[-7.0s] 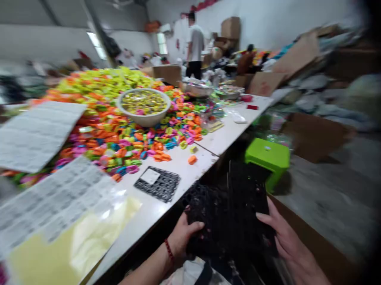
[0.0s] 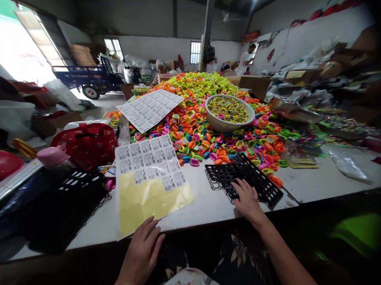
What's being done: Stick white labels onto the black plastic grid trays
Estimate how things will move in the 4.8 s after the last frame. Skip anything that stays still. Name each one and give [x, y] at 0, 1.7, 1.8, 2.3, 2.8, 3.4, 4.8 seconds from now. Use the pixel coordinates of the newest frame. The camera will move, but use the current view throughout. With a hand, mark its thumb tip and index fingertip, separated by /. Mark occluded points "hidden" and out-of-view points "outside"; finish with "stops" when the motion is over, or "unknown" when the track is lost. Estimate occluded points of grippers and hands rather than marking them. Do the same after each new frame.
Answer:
black plastic grid tray: [229, 180] [213, 187] [211, 185] [208, 187] stops
white printed label: hidden hidden hidden [139, 180] [142, 179] [142, 178] [170, 159]
left hand: [162, 236]/[163, 228] [118, 200]/[106, 201] [121, 196]/[113, 197] [131, 202]/[140, 192] [132, 192]/[141, 187] [133, 192]/[139, 185] [125, 185]/[125, 181]
right hand: [236, 196]/[231, 182] [220, 189]/[224, 178] [214, 187]/[219, 174] [146, 190]/[141, 189] [146, 189]/[146, 194] [144, 187]/[142, 191] [177, 160]/[177, 162]

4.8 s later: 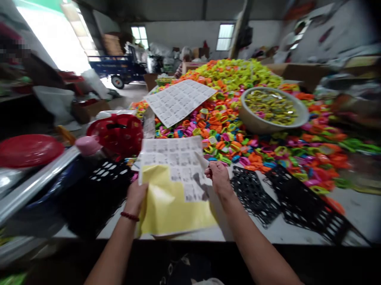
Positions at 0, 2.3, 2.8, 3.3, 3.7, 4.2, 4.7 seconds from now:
yellow backing sheet with white labels: [174, 184] [195, 189] stops
white printed label: [202, 162] hidden hidden [272, 254] [257, 226] [245, 204] [240, 202]

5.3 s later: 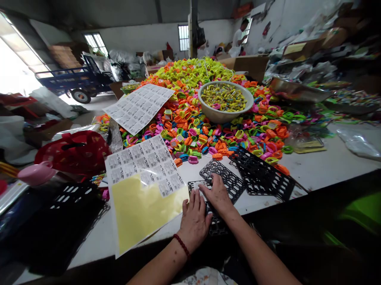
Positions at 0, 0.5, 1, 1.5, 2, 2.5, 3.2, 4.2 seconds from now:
yellow backing sheet with white labels: [146, 190] [146, 190] [146, 190] [138, 194] [135, 199] [136, 202] [143, 198] [150, 198]
black plastic grid tray: [223, 180] [219, 179] [222, 176] [202, 201] [199, 193] stops
white printed label: hidden hidden hidden hidden hidden [108, 176] [108, 174] [193, 198]
left hand: [209, 213]/[204, 196] [209, 213]/[206, 195] [209, 207]/[203, 190] [132, 200]/[122, 195] [114, 190]/[116, 190] [110, 191]/[112, 185] [110, 193]/[113, 189] [187, 193]/[185, 197]
right hand: [202, 184]/[208, 176] [218, 178]/[227, 168] [230, 170]/[232, 162] [203, 192]/[204, 184] [143, 197]/[139, 199] [114, 186]/[113, 190] [118, 176]/[118, 179] [204, 213]/[198, 207]

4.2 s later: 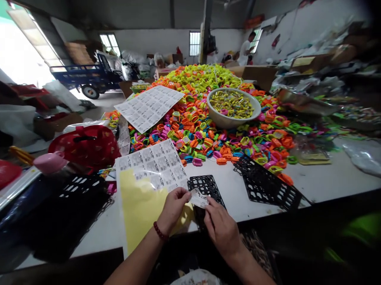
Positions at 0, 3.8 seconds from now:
black plastic grid tray: [207, 198] [193, 202]
white printed label: [199, 199] [188, 182]
left hand: [193, 193]/[190, 197] [170, 220]/[169, 199]
right hand: [209, 214]/[203, 207] [193, 179]/[201, 170]

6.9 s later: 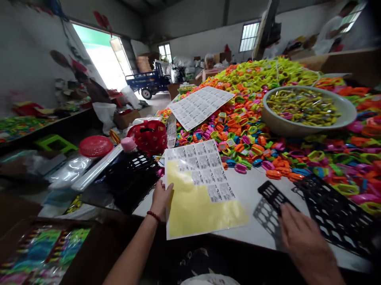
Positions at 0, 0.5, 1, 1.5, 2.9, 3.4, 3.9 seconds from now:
yellow backing sheet with white labels: [199, 190] [197, 189] [201, 193] [203, 195] [197, 188] [198, 195] [205, 201]
black plastic grid tray: [283, 207] [271, 215] stops
white printed label: hidden hidden hidden [177, 153] [181, 148] [196, 149] [281, 189]
left hand: [173, 183]/[166, 181] [170, 192]/[163, 189] [168, 184]/[164, 184] [178, 163]/[176, 163] [180, 166]/[179, 157] [176, 168]/[174, 166] [190, 176]/[186, 170]
right hand: [278, 224]/[272, 209] [225, 227]/[224, 210] [229, 240]/[216, 227] [225, 223]/[218, 222] [182, 154]/[181, 156] [198, 144]/[198, 147] [279, 185]/[275, 182]

